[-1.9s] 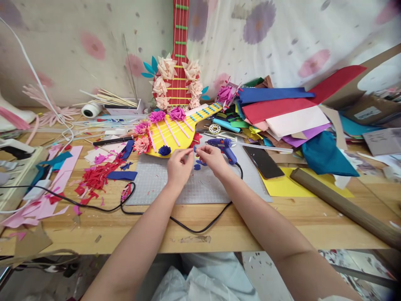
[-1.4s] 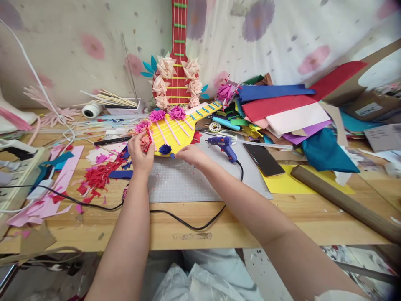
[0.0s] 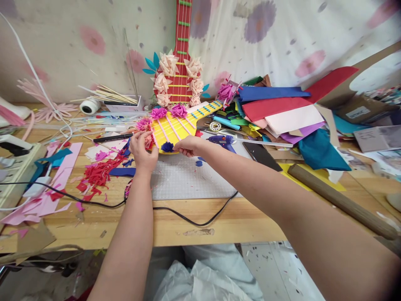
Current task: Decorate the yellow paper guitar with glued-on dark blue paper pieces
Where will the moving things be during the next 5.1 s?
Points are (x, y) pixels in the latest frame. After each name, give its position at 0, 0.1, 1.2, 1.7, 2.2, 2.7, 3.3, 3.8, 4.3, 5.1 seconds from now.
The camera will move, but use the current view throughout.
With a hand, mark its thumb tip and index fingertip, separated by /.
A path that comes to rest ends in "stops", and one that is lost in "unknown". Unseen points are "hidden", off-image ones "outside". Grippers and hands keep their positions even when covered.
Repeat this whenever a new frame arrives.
blue hot glue gun: (224, 140) (224, 140) (224, 140) (224, 140) (224, 140) (226, 140) (225, 152) (221, 154) (221, 154) (226, 142)
left hand: (154, 147)/(152, 133) (157, 149)/(154, 132) (168, 151)/(165, 131) (199, 165)/(198, 162) (198, 164)/(197, 164) (195, 158)/(194, 157) (195, 158)/(192, 156) (195, 158)/(193, 156) (196, 158)/(193, 156) (198, 161)/(193, 152)

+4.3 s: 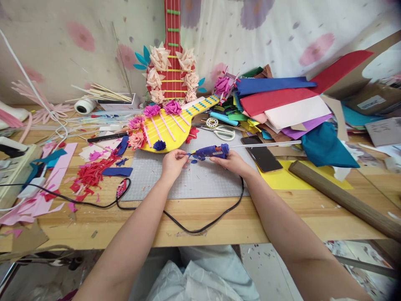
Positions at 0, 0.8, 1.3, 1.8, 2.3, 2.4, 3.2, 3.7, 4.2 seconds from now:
blue hot glue gun: (214, 152) (220, 139) stops
dark blue paper petal: (189, 155) (190, 157) (191, 158) (195, 159) (194, 157) (194, 157) (176, 143) (167, 146) (165, 145)
left hand: (190, 156)/(187, 155) (192, 159)/(187, 151) (190, 162)/(187, 142) (192, 163)/(188, 137) (192, 160)/(183, 138) (192, 161)/(185, 139) (164, 144)/(154, 120) (160, 145)/(149, 121) (159, 144)/(148, 122)
right hand: (210, 158)/(211, 160) (215, 143)/(220, 147) (213, 156)/(219, 154) (198, 159)/(200, 158) (195, 158)/(200, 155) (196, 159)/(200, 154) (178, 142)/(184, 141) (170, 145)/(175, 144) (166, 145)/(173, 144)

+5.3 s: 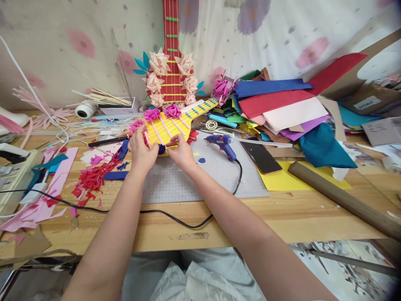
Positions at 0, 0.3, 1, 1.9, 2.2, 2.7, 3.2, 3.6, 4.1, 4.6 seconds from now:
blue hot glue gun: (221, 141) (221, 141) (221, 141) (221, 141) (221, 141) (221, 141) (221, 141) (221, 144) (213, 152) (212, 152)
dark blue paper petal: (187, 165) (187, 165) (188, 165) (195, 159) (197, 157) (196, 162) (188, 155) stops
left hand: (156, 145)/(147, 126) (154, 143)/(150, 128) (187, 166)/(190, 164) (195, 158)/(190, 153) (196, 158)/(190, 154) (196, 164)/(196, 159) (189, 156)/(187, 155) stops
right hand: (169, 150)/(171, 142) (192, 150)/(193, 145) (203, 158)/(203, 160) (196, 162)/(200, 153) (198, 159)/(203, 153) (199, 163)/(199, 156) (219, 150)/(227, 148) (216, 151)/(218, 154) (209, 158)/(212, 160) (209, 158)/(211, 160)

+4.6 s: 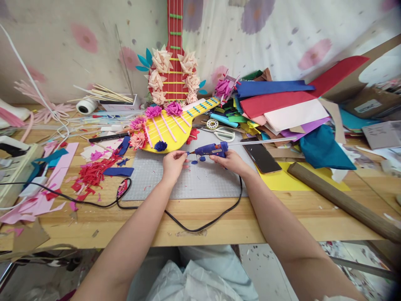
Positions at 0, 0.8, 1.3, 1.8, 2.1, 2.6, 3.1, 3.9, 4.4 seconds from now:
blue hot glue gun: (212, 150) (219, 144) (223, 140) stops
dark blue paper petal: (188, 153) (190, 154) (178, 146) (160, 139) (167, 143) (168, 143) (172, 153) (166, 153) (165, 152)
left hand: (188, 153)/(186, 153) (192, 154)/(189, 154) (179, 146)/(177, 145) (161, 139)/(153, 139) (169, 142)/(159, 145) (171, 144)/(164, 143) (143, 148)/(139, 139) (163, 157)/(154, 137) (160, 155)/(155, 134)
right hand: (209, 157)/(211, 159) (214, 149)/(216, 152) (218, 146)/(229, 144) (210, 155)/(221, 157) (177, 150)/(179, 149) (168, 143)/(173, 145) (171, 155)/(174, 150) (167, 155)/(173, 147) (167, 150)/(175, 145)

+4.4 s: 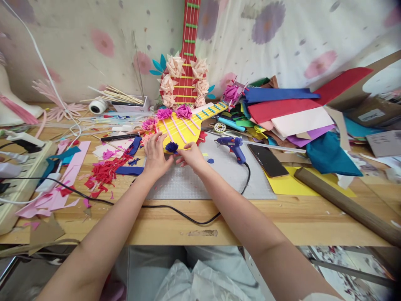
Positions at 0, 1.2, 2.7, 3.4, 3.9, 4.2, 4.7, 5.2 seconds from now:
blue hot glue gun: (232, 144) (232, 144) (232, 144) (232, 144) (232, 144) (232, 144) (233, 144) (219, 155)
dark blue paper petal: (206, 164) (206, 164) (200, 158) (200, 157) (200, 162) (195, 158) stops
left hand: (171, 155)/(167, 135) (168, 153)/(167, 133) (198, 157)/(196, 154) (198, 156)/(194, 154) (198, 163)/(197, 162) (194, 158)/(192, 157) stops
right hand: (178, 151)/(185, 146) (183, 148)/(187, 143) (204, 160)/(204, 158) (198, 159)/(198, 159) (207, 162)/(207, 161) (238, 157)/(246, 158) (226, 149)/(226, 154) (214, 161)/(217, 163)

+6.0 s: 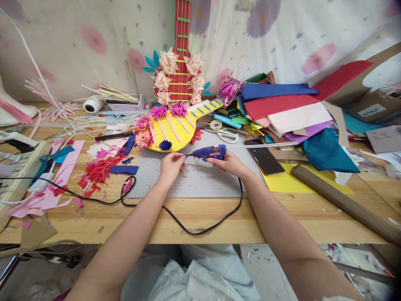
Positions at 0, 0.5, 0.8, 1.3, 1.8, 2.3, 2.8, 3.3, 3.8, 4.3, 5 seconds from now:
blue hot glue gun: (211, 153) (212, 151) (232, 139) (229, 141) stops
dark blue paper petal: (186, 156) (188, 156) (188, 156) (184, 153) (183, 147) (180, 145) (181, 149) (172, 149) (170, 148) hidden hidden
left hand: (188, 155)/(184, 156) (188, 157)/(186, 157) (187, 157)/(186, 156) (185, 153)/(182, 154) (184, 149)/(180, 148) (181, 147)/(180, 147) (170, 151)/(165, 130) (166, 145)/(159, 126) (166, 145)/(157, 127) (166, 147)/(159, 128) (167, 151)/(166, 129)
right hand: (207, 160)/(209, 161) (207, 158)/(212, 162) (226, 142)/(225, 149) (226, 145)/(236, 145) (198, 154)/(201, 153) (178, 145)/(183, 147) (182, 149)/(184, 143) (174, 149)/(176, 140) (170, 148)/(174, 139) (174, 147)/(175, 138) (175, 144)/(177, 137)

